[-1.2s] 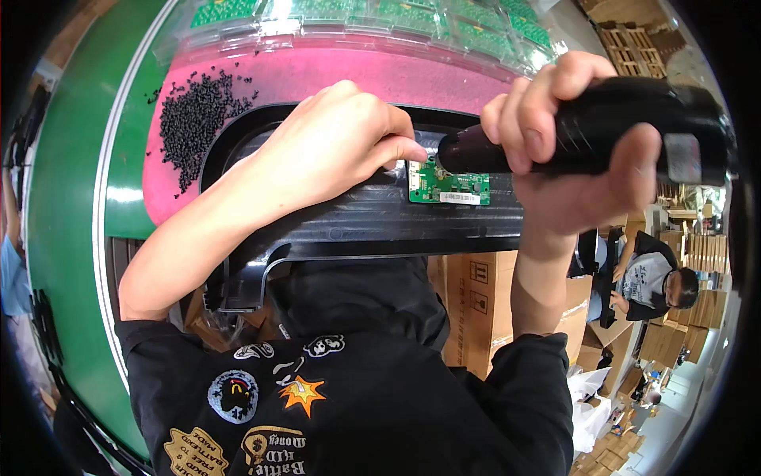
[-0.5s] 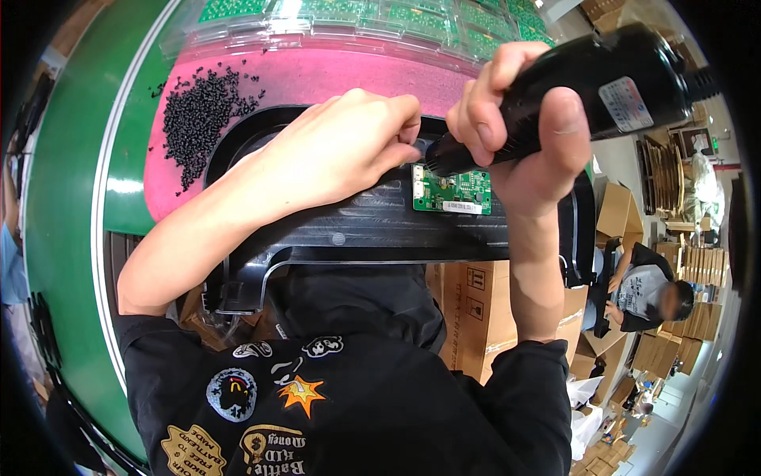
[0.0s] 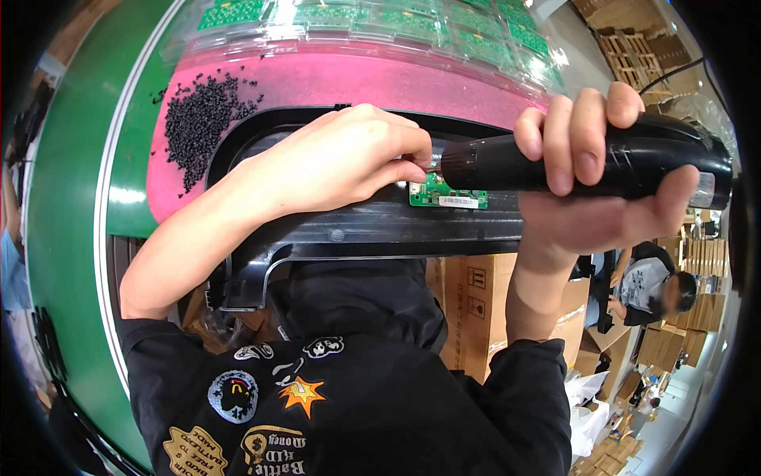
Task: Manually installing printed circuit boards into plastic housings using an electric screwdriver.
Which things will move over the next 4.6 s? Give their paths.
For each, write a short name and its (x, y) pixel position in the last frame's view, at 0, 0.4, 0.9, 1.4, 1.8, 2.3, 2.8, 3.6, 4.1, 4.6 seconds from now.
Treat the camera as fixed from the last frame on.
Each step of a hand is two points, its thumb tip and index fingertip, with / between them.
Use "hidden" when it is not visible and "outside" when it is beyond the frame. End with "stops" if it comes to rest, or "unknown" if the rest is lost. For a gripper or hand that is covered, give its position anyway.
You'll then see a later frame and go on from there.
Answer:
black electric screwdriver: (583, 159) (598, 183) (592, 201) (571, 172) (557, 163) (566, 174) (597, 219) (608, 175) (600, 162) (553, 112)
left hand: (411, 177)/(406, 161) (418, 186)/(411, 166) (423, 184)/(423, 172) (414, 147)/(409, 140) (416, 140)/(402, 136) (411, 172)/(415, 163) (421, 187)/(425, 173) (394, 192)/(417, 166) (401, 121)/(427, 99) (238, 258)/(237, 244)
right hand: (699, 199)/(623, 107) (700, 281)/(644, 153) (703, 279)/(639, 165) (648, 198)/(540, 132) (599, 187)/(495, 128) (602, 224)/(499, 124) (696, 317)/(664, 201) (644, 185)/(582, 141) (635, 156)/(575, 120) (635, 130)/(618, 104)

